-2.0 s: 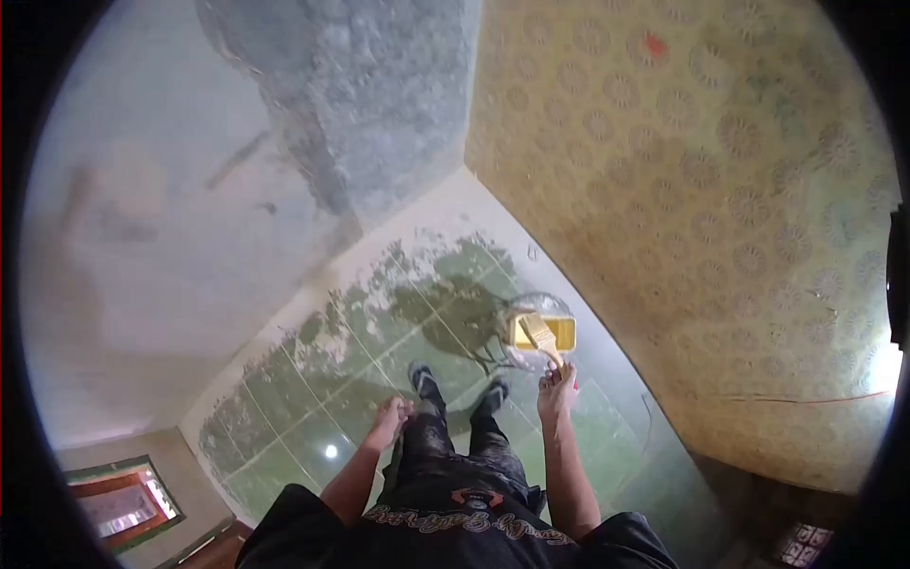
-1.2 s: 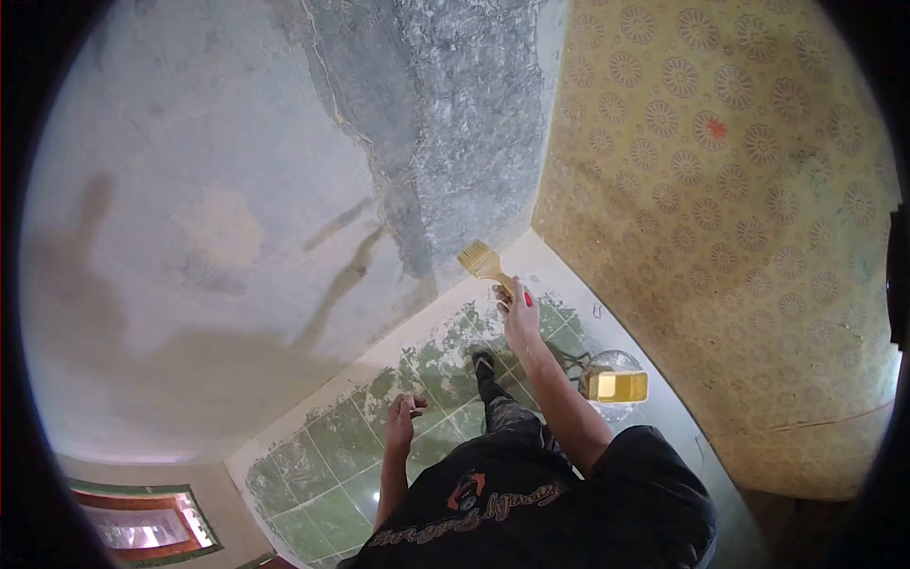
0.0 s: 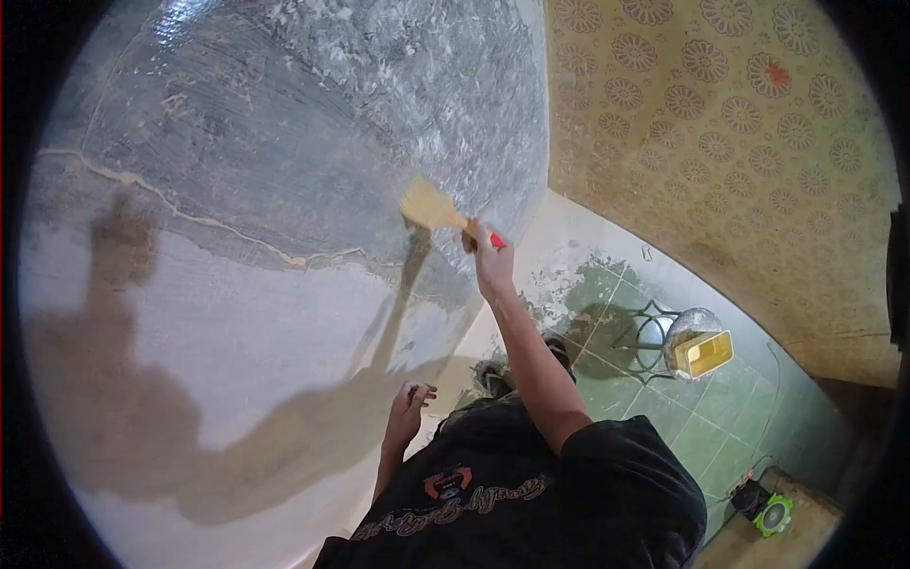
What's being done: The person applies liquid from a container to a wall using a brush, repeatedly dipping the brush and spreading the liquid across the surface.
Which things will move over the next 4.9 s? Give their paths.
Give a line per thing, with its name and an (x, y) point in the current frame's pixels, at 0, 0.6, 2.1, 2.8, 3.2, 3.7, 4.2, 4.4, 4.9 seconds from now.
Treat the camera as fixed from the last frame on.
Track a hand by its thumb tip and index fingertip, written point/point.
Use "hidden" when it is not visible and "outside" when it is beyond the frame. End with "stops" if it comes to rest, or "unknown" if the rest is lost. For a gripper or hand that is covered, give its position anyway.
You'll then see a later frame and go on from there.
wooden paintbrush with red handle tip: (444, 215) (442, 176) (423, 218) (425, 172) (449, 198) (478, 230) (454, 211) (484, 275) (469, 259)
left hand: (422, 387)/(428, 390) (456, 385)/(462, 387) (440, 369)/(448, 371) (445, 368)/(453, 370) (447, 370)/(455, 371) (453, 382)/(462, 381) (456, 396)/(463, 396) (444, 394)/(450, 395) (419, 383)/(425, 386)
right hand: (480, 221)/(464, 230) (482, 182)/(462, 189) (456, 220)/(443, 218) (470, 181)/(454, 180) (466, 186)/(457, 191) (489, 219)/(481, 222) (486, 212)/(472, 213) (488, 265)/(488, 271) (490, 259)/(478, 259)

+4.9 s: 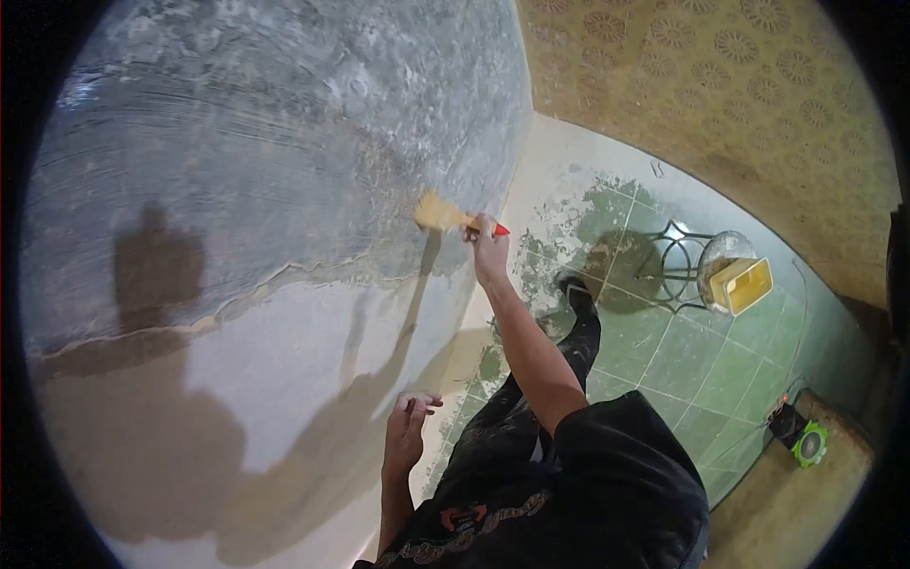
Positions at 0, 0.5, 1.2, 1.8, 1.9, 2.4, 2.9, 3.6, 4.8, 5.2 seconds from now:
wooden paintbrush with red handle tip: (455, 218) (458, 170) (449, 199) (444, 222) (441, 215) (451, 231) (473, 251) (463, 253) (477, 238) (457, 225)
left hand: (421, 400)/(430, 400) (413, 399)/(422, 399) (434, 400)/(443, 401) (443, 409)/(450, 409) (441, 407)/(449, 409) (446, 416)/(452, 417) (439, 417)/(448, 418) (426, 415)/(437, 418) (448, 400)/(459, 403) (446, 398)/(458, 401)
right hand: (482, 214)/(467, 216) (502, 175)/(480, 170) (486, 195)/(464, 198) (463, 220)/(450, 220) (472, 219)/(452, 219) (462, 230)/(455, 229) (481, 247)/(478, 247) (473, 247)/(466, 247) (488, 235)/(480, 237) (485, 230)/(468, 231)

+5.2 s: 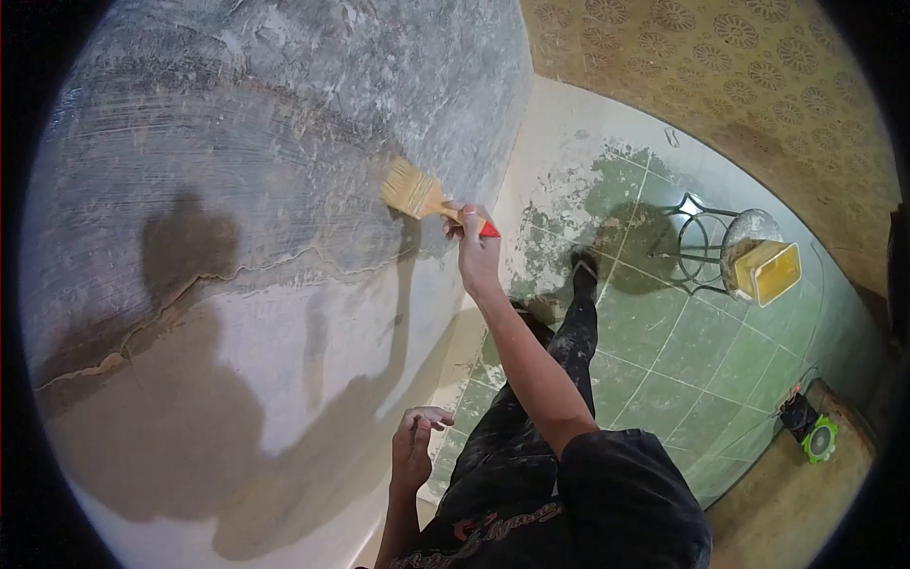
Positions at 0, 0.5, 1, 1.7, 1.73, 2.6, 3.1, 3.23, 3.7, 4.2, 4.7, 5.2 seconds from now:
wooden paintbrush with red handle tip: (434, 201) (406, 241) (445, 254) (536, 303) (550, 308) (693, 481) (736, 520) (747, 534) (840, 437) (857, 400) (834, 308) (786, 273)
left hand: (424, 417)/(439, 419) (429, 426)/(445, 427) (411, 449)/(428, 446) (454, 535)/(467, 522) (459, 539)/(472, 526) outside outside outside (783, 539)/(785, 530) (798, 504)/(796, 497) (768, 383)/(767, 377) (760, 314)/(755, 303)
right hand: (470, 206)/(449, 208) (440, 241)/(420, 241) (457, 253)/(454, 251) (584, 279)/(565, 281) (596, 280)/(576, 284) (726, 467)/(720, 469) (763, 508)/(756, 509) (773, 519)/(765, 523) (858, 426)/(849, 428) (868, 399)/(860, 397) (843, 313)/(840, 308) (788, 272)/(788, 270)

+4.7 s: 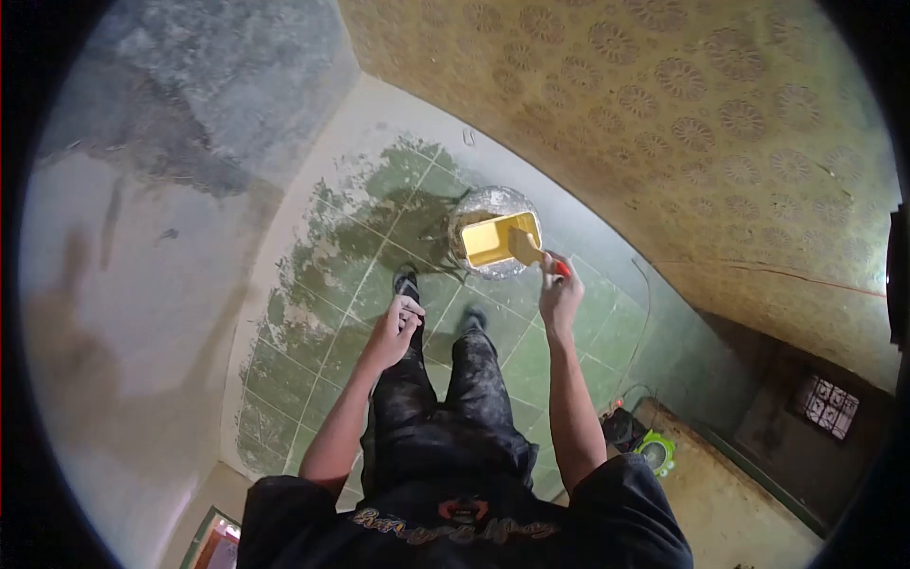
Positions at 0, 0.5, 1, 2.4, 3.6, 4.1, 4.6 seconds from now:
wooden paintbrush with red handle tip: (536, 255) (495, 231) (497, 233) (527, 262) (299, 189) (295, 188) (288, 189)
left hand: (416, 317)/(415, 309) (456, 268)/(457, 260) (464, 259)/(463, 252) (464, 257)/(458, 259) (324, 285)/(328, 285) (317, 279)/(322, 278) (317, 284)/(321, 281)
right hand: (550, 260)/(551, 258) (496, 228)/(501, 229) (499, 232)/(504, 231) (536, 281)/(536, 275) (302, 190)/(304, 191) (300, 191)/(299, 191) (292, 194)/(293, 192)

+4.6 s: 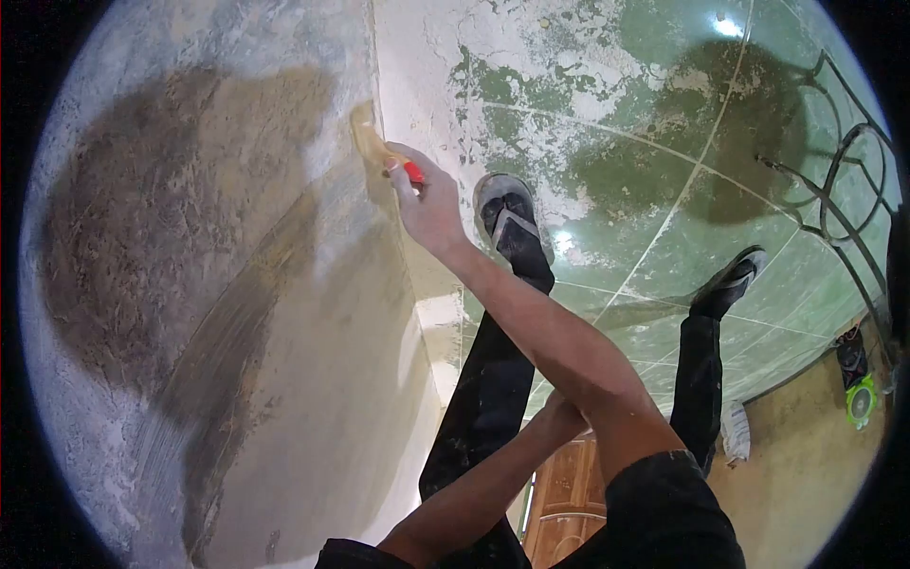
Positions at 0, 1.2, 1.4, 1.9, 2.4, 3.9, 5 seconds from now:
wooden paintbrush with red handle tip: (384, 154) (407, 154) (351, 208) (347, 350) hidden hidden hidden
left hand: (612, 398)/(618, 382) (599, 404)/(601, 385) (604, 398)/(600, 389) (647, 382)/(625, 402) (742, 480)/(766, 463) unknown
right hand: (407, 162)/(403, 149) (414, 168)/(416, 150) (380, 232)/(372, 199) (394, 369)/(380, 323) unknown

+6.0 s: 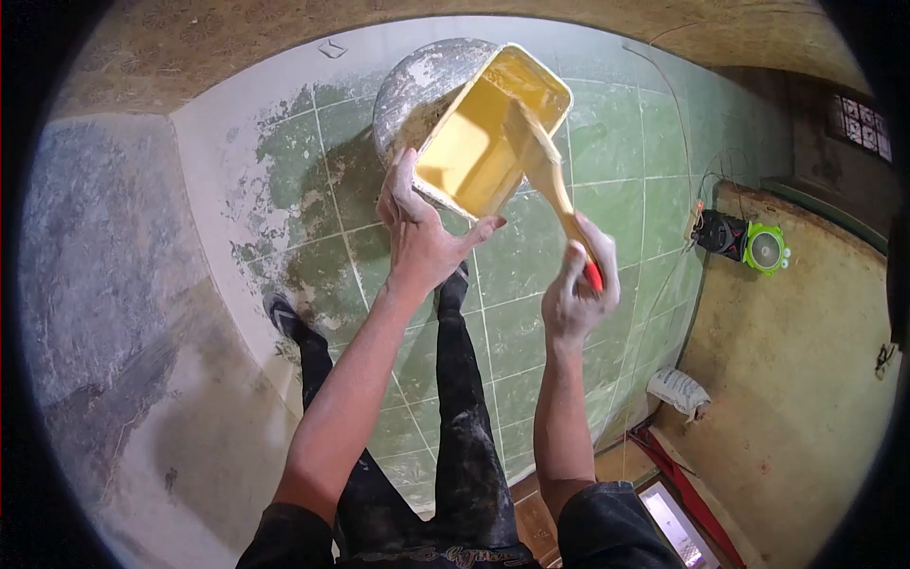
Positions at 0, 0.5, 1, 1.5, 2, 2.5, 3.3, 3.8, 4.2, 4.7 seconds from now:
wooden paintbrush with red handle tip: (552, 185) (580, 170) (578, 169) (574, 170) (301, 269) (214, 294) (204, 275) (208, 266) stops
left hand: (501, 224)/(409, 152) (497, 224)/(407, 153) (498, 226)/(408, 156) (500, 224)/(409, 154) (351, 305)/(325, 280) (336, 379)/(334, 370) (317, 376)/(321, 370) (331, 382)/(336, 374) (313, 374)/(316, 363) (318, 373)/(320, 366)
right hand: (569, 237)/(578, 218) (587, 239)/(597, 216) (587, 231)/(596, 209) (586, 229)/(592, 207) (343, 293)/(340, 271) (220, 294)/(223, 292) (208, 274)/(210, 273) (213, 265)/(214, 264) stops

